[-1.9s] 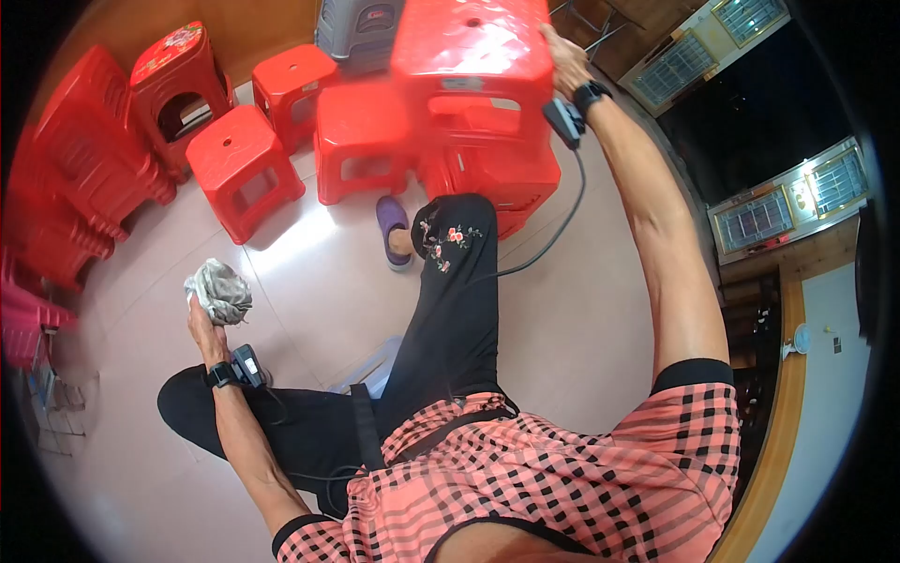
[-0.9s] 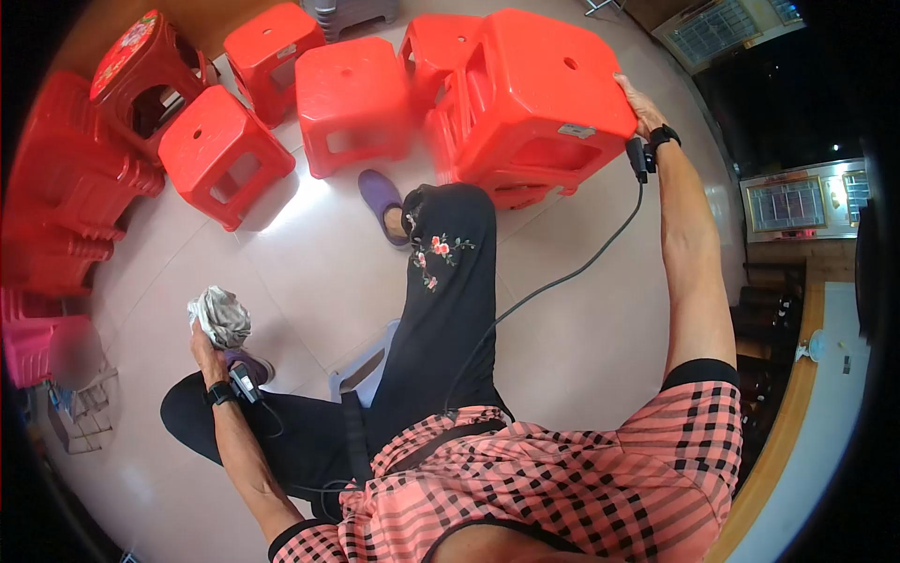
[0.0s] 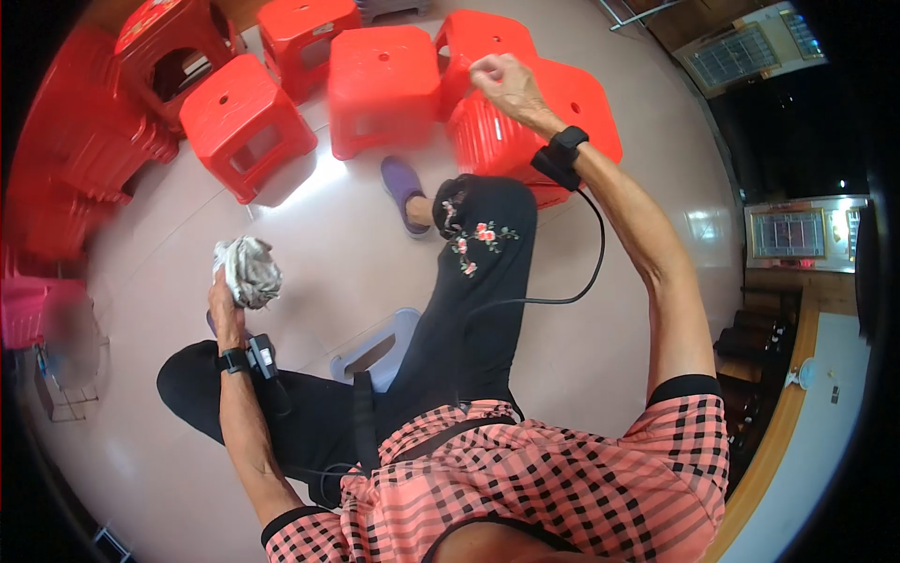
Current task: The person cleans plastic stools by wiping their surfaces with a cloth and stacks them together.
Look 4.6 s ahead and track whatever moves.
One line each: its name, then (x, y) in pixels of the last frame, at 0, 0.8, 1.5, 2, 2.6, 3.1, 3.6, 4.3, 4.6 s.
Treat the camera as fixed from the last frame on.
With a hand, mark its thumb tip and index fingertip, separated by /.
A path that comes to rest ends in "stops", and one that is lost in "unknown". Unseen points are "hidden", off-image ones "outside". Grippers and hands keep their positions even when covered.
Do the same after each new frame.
grey-white cloth: (249, 272) (329, 230) (403, 116) (404, 139) (344, 169) (265, 250) (291, 150) (268, 224) (341, 144)
red plastic stool: (384, 89) (384, 89) (383, 87) (341, 156) (325, 214) (335, 202) (327, 222) (332, 205) (312, 212)
left hand: (219, 265)/(232, 262) (289, 212)/(310, 223) (371, 93)/(375, 98) (292, 170)/(302, 171) (272, 256)/(293, 247) (260, 268)/(280, 248) (278, 253)/(293, 245) (283, 259)/(306, 250) (265, 253)/(273, 244)
right hand: (475, 76)/(476, 72) (316, 212)/(319, 196) (421, 94)/(409, 96) (408, 121)/(412, 117) (333, 157)/(350, 136) (294, 277)/(276, 258) (297, 154)/(294, 137) (294, 241)/(282, 225) (353, 146)/(343, 134)

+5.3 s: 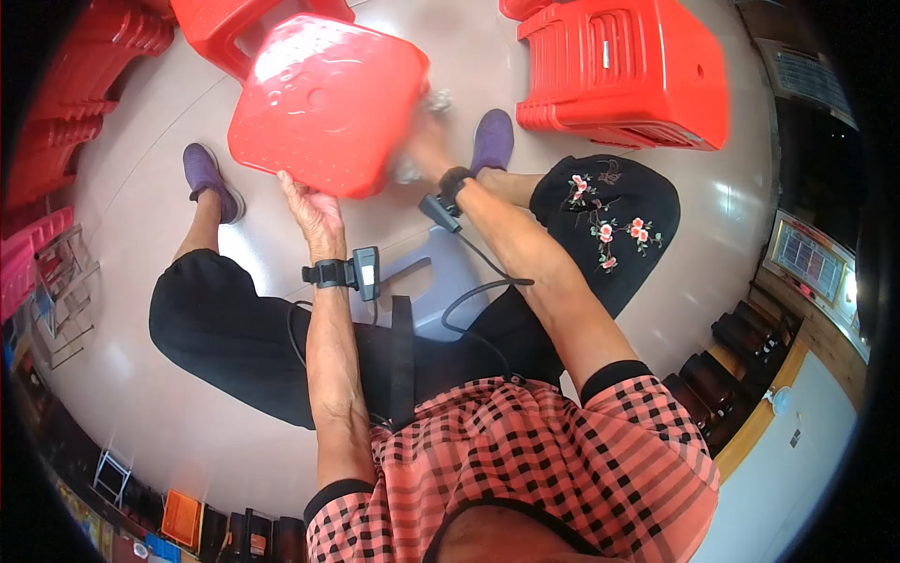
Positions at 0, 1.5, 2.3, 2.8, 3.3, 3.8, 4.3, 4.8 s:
grey-white cloth: (426, 127) (375, 193) (447, 210) (431, 126) (432, 105) (268, 82) (350, 119) (306, 209)
red plastic stool: (329, 106) (344, 91) (346, 169) (350, 164) (351, 159) (341, 162) (337, 172) (356, 171)
left hand: (278, 175)/(292, 157) (304, 140)/(315, 137) (333, 146)/(296, 122) (353, 164)/(320, 137) (354, 165)/(320, 139) (354, 167)/(320, 140) (328, 169)/(296, 149) (258, 208)/(273, 189)
right hand: (411, 122)/(409, 111) (369, 173)/(361, 174) (444, 192)/(447, 188) (434, 122)/(430, 110) (416, 84)/(406, 92) (301, 57)/(297, 68) (380, 149)/(364, 137) (339, 236)/(319, 225)

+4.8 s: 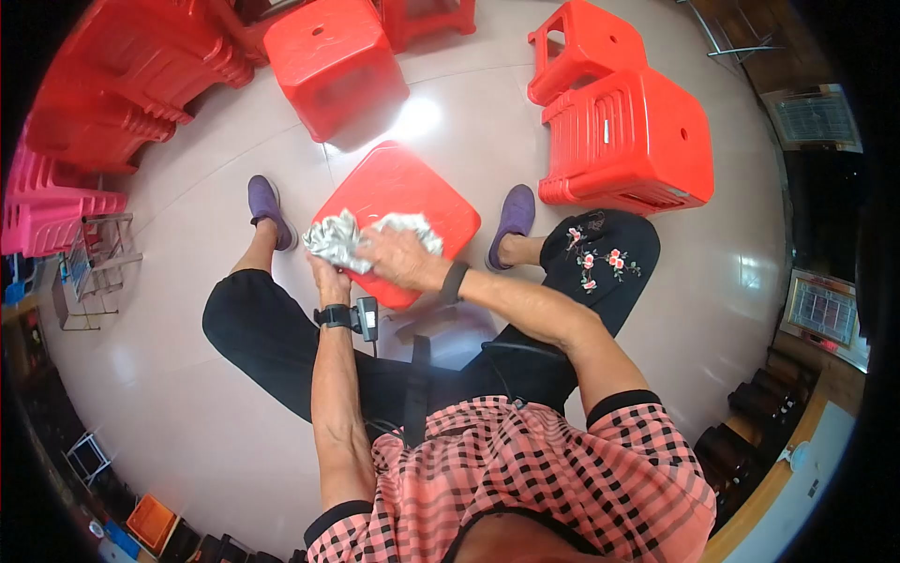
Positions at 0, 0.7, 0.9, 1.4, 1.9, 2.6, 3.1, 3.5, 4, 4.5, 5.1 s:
grey-white cloth: (354, 239) (480, 48) (480, 38) (485, 39) (447, 93) (329, 232) (327, 127) (317, 245) (418, 166) (399, 236) (402, 276)
red plastic stool: (397, 221) (451, 112) (456, 105) (459, 107) (466, 114) stops
red plastic stool: (335, 68) (333, 67) (334, 68) (293, 129) (357, 191) (354, 187) (353, 195) (361, 186) (351, 200) (322, 232) (324, 229)
left hand: (311, 237)/(326, 224) (324, 77)/(326, 86) (335, 70)/(331, 76) (298, 159)/(302, 157) (383, 248)/(390, 248) (308, 238)/(304, 232) (300, 243)/(304, 236) (287, 259)/(295, 247) (309, 225)/(286, 224) (333, 225)/(308, 210) (330, 223)/(306, 209)
right hand: (378, 266)/(363, 254) (481, 74)/(483, 56) (483, 63)/(485, 45) (485, 69)/(488, 49) (448, 101)/(450, 85) (352, 259)/(337, 243) (312, 140)/(313, 131) (341, 264)/(326, 254) (412, 183)/(421, 166) (404, 244)/(407, 235) (393, 269)/(385, 270)

